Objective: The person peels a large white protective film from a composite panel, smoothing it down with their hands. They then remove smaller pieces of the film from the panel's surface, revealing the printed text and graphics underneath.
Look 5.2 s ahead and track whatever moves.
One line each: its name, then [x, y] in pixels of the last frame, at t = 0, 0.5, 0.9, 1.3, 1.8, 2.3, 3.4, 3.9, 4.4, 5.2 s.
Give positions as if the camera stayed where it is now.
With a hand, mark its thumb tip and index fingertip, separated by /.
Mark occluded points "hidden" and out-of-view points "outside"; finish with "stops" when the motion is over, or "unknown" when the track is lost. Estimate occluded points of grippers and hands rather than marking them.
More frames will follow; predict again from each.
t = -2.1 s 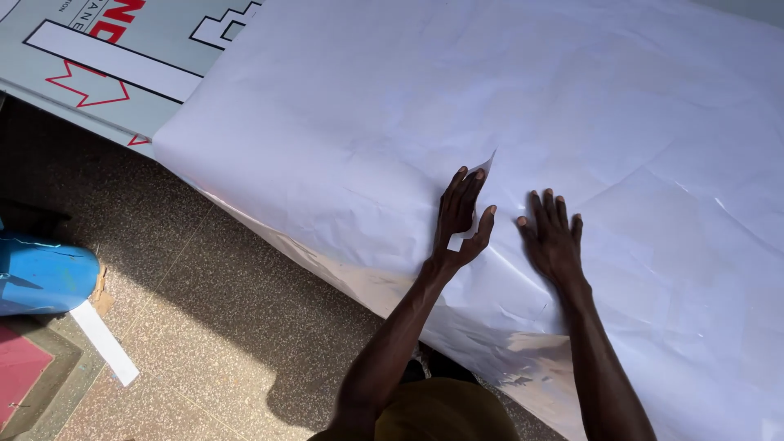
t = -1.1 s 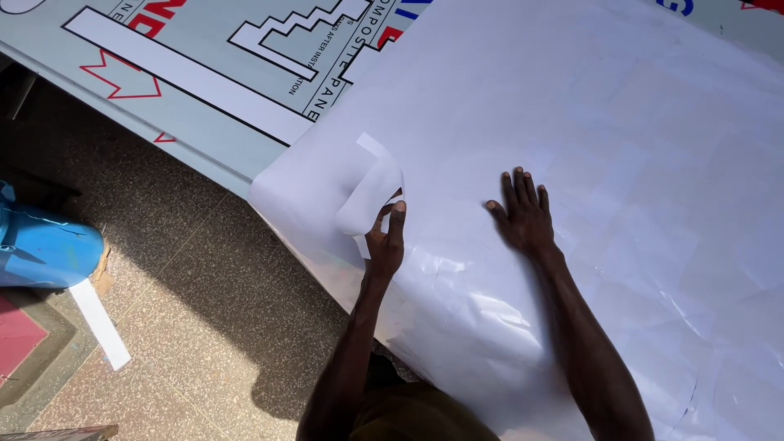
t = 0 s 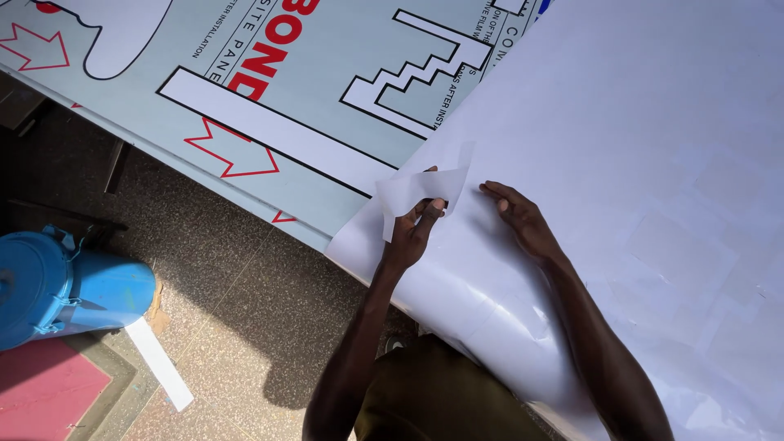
white vinyl letter cutout: [423, 191] [349, 107] [308, 72] [329, 111] [349, 149] [310, 152] [28, 122] outside outside outside
left hand: [445, 192]/[456, 198] [356, 98]/[357, 125] [272, 74]/[280, 72] [291, 101]/[292, 99] [324, 132]/[320, 127] [281, 146]/[267, 136] outside outside outside outside
right hand: [500, 201]/[488, 181] [373, 118]/[379, 133] [326, 93]/[328, 99] [342, 135]/[341, 146] [362, 186]/[360, 192] [326, 192]/[326, 193] [61, 134]/[72, 132] outside outside outside

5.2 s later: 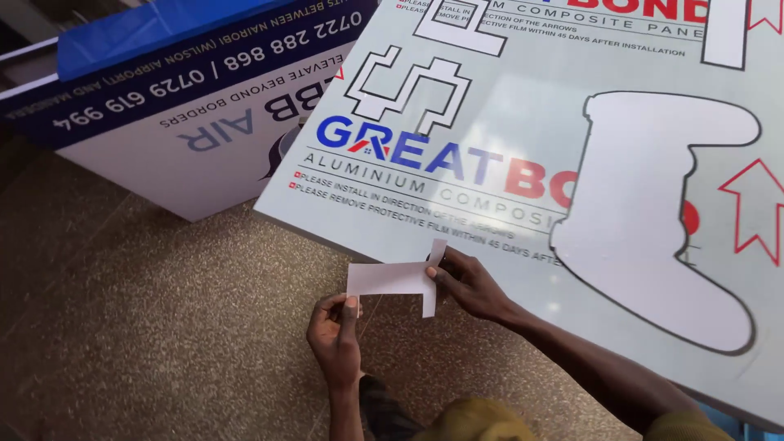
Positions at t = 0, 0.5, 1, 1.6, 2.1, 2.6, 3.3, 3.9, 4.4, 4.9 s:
white vinyl letter cutout: [393, 278] [326, 167] [274, 77] [311, 28] outside outside outside outside outside outside
left hand: [350, 301]/[351, 301] [280, 155]/[286, 148] [246, 69]/[251, 73] [293, 14]/[296, 17] outside outside outside outside outside outside
right hand: [432, 270]/[428, 273] [358, 181]/[366, 178] [295, 88]/[299, 86] [327, 43]/[328, 44] outside/[419, 1] outside outside outside outside outside

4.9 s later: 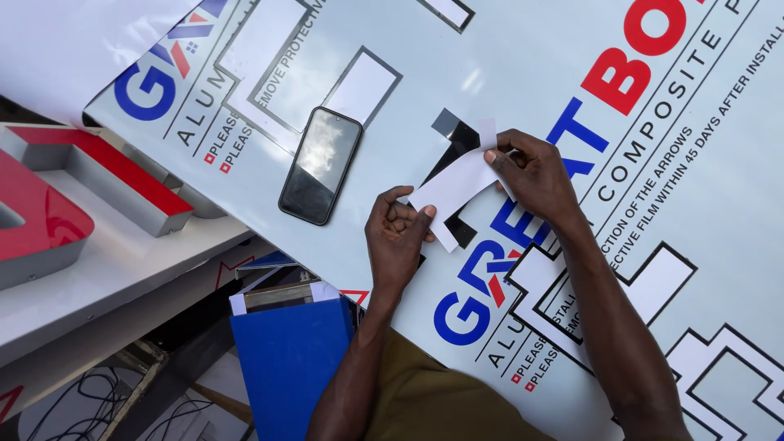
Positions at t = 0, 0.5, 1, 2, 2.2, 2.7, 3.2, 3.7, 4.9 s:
left hand: [430, 208]/[414, 193] [433, 219]/[433, 222] [431, 216]/[428, 217] [431, 212]/[426, 212] [432, 215]/[426, 213] [433, 216]/[426, 215] [435, 215]/[426, 215] [435, 215]/[425, 211] [441, 224]/[414, 200]
right hand: [489, 152]/[482, 149] [485, 152]/[478, 151] [482, 144]/[473, 142] [486, 140]/[476, 136] [482, 145]/[476, 137] [481, 144]/[475, 138] [480, 145]/[473, 135] [479, 145]/[474, 134] [479, 140]/[474, 124]

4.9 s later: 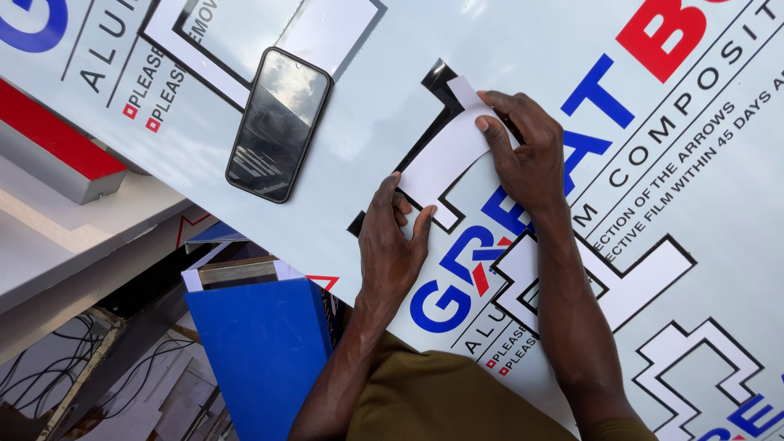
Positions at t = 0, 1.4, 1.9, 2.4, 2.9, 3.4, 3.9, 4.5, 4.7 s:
left hand: [427, 207]/[397, 177] [407, 184]/[402, 164] [403, 181]/[389, 152] [402, 181]/[392, 155] [401, 181]/[382, 146] [401, 180]/[386, 150] [460, 248]/[437, 189] [462, 242]/[438, 181] [470, 234]/[442, 171]

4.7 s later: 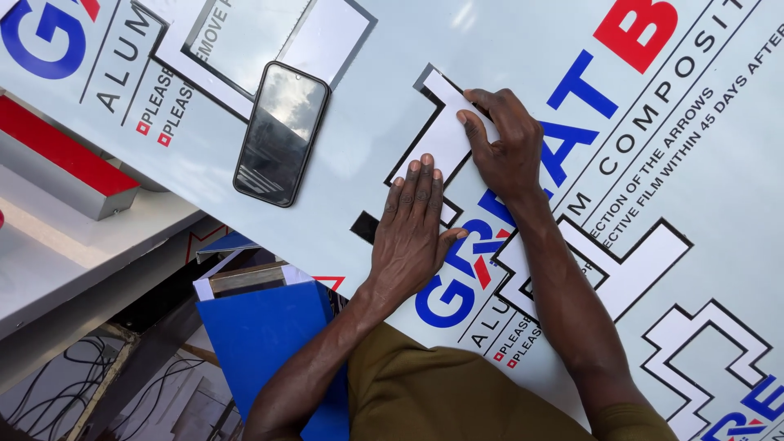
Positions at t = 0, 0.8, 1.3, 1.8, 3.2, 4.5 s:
white vinyl letter cutout: [441, 140] [444, 138] [443, 135] [443, 134] [442, 149] [462, 140]
left hand: [471, 230]/[440, 171] [476, 226]/[448, 167] [474, 224]/[449, 166] [476, 222]/[452, 165] [526, 200]/[531, 146] [464, 182]/[449, 115]
right hand: [464, 107]/[465, 89] [459, 106]/[459, 96] [460, 103]/[461, 97] [462, 103]/[460, 97] [584, 121]/[566, 112] [579, 127]/[565, 120]

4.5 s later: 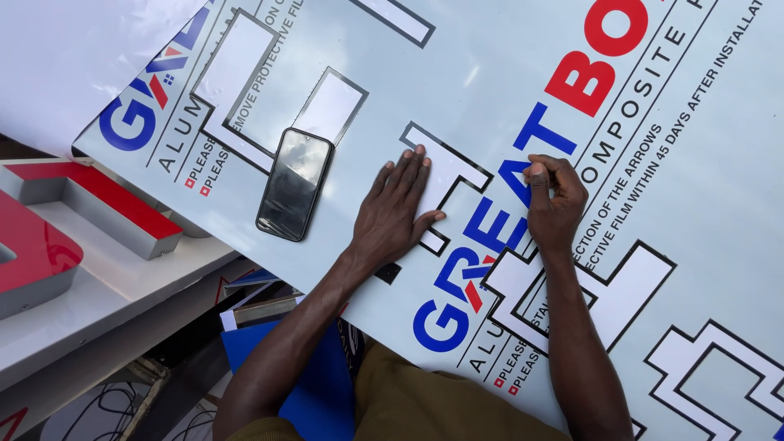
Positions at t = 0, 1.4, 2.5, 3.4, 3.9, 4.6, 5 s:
white vinyl letter cutout: [442, 179] [420, 186] stops
left hand: [448, 214]/[430, 160] [422, 283]/[417, 248] [485, 353]/[480, 331] [369, 238]/[388, 216] [365, 239]/[382, 214] [359, 240]/[374, 218] [371, 233]/[384, 212]
right hand: [540, 162]/[529, 157] [410, 262]/[403, 248] [538, 399]/[532, 380] [432, 235]/[411, 223] [434, 223]/[407, 216] [422, 224]/[396, 215] [400, 235]/[379, 229]

